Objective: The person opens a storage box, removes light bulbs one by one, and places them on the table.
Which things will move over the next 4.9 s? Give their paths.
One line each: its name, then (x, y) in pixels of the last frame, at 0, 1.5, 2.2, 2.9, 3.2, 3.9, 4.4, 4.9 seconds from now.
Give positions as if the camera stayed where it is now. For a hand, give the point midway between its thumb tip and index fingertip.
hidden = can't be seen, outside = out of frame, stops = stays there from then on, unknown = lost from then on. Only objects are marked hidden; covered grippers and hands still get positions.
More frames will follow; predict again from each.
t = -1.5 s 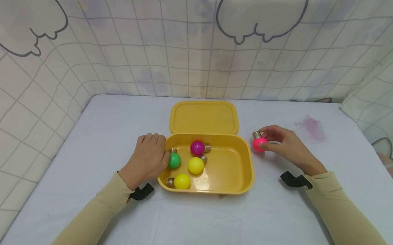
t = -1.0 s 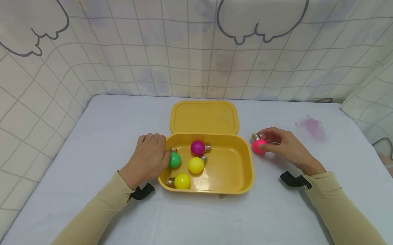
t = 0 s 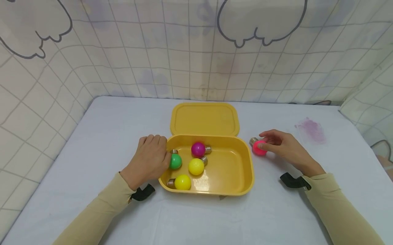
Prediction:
right hand: (256, 141) (231, 141) (201, 148) (194, 158) (196, 162) (198, 165) (199, 166) (201, 168)

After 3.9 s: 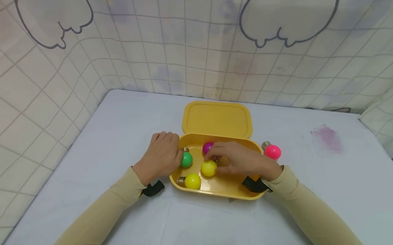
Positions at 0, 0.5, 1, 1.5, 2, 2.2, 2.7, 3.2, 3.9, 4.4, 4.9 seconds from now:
yellow light bulb: (209, 168) (210, 169) (212, 170) (212, 172) (211, 175) (211, 175) (210, 175) (210, 174) (210, 167) (232, 147) (256, 135)
right hand: (209, 166) (210, 166) (211, 168) (211, 169) (211, 171) (211, 171) (211, 171) (212, 171) (212, 165) (234, 147) (256, 136)

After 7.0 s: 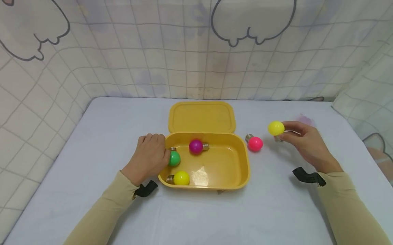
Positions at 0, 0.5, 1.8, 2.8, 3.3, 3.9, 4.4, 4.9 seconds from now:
yellow light bulb: (276, 129) (271, 132) (264, 135) (262, 138) stops
right hand: (275, 130) (269, 132) (264, 134) (272, 129) (270, 125) (241, 124) (216, 128) (200, 135)

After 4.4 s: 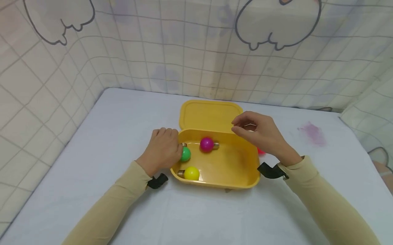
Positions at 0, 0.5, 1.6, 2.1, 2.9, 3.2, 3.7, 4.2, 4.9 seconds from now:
purple light bulb: (208, 144) (208, 144) (208, 145) (208, 149) (207, 153) (207, 157) (206, 157) (208, 153) (223, 150)
right hand: (231, 127) (215, 133) (210, 144) (209, 148) (208, 152) (208, 155) (208, 156) (210, 153) (226, 151)

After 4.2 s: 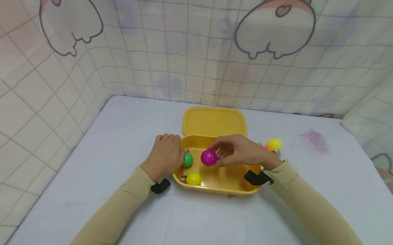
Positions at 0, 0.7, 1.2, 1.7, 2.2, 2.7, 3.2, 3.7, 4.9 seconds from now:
purple light bulb: (209, 158) (225, 155) (243, 149) (264, 144) (273, 140) (277, 137) (282, 135) (285, 135) (287, 137)
right hand: (212, 157) (227, 155) (243, 150) (263, 144) (272, 141) (277, 139) (280, 136) (283, 136) (284, 138)

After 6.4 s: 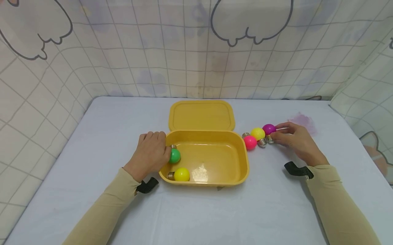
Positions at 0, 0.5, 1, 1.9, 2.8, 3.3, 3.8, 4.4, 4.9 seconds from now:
right hand: (268, 131) (274, 127) (269, 125) (225, 132) (186, 152) (176, 160) (172, 170) (176, 172) (180, 172)

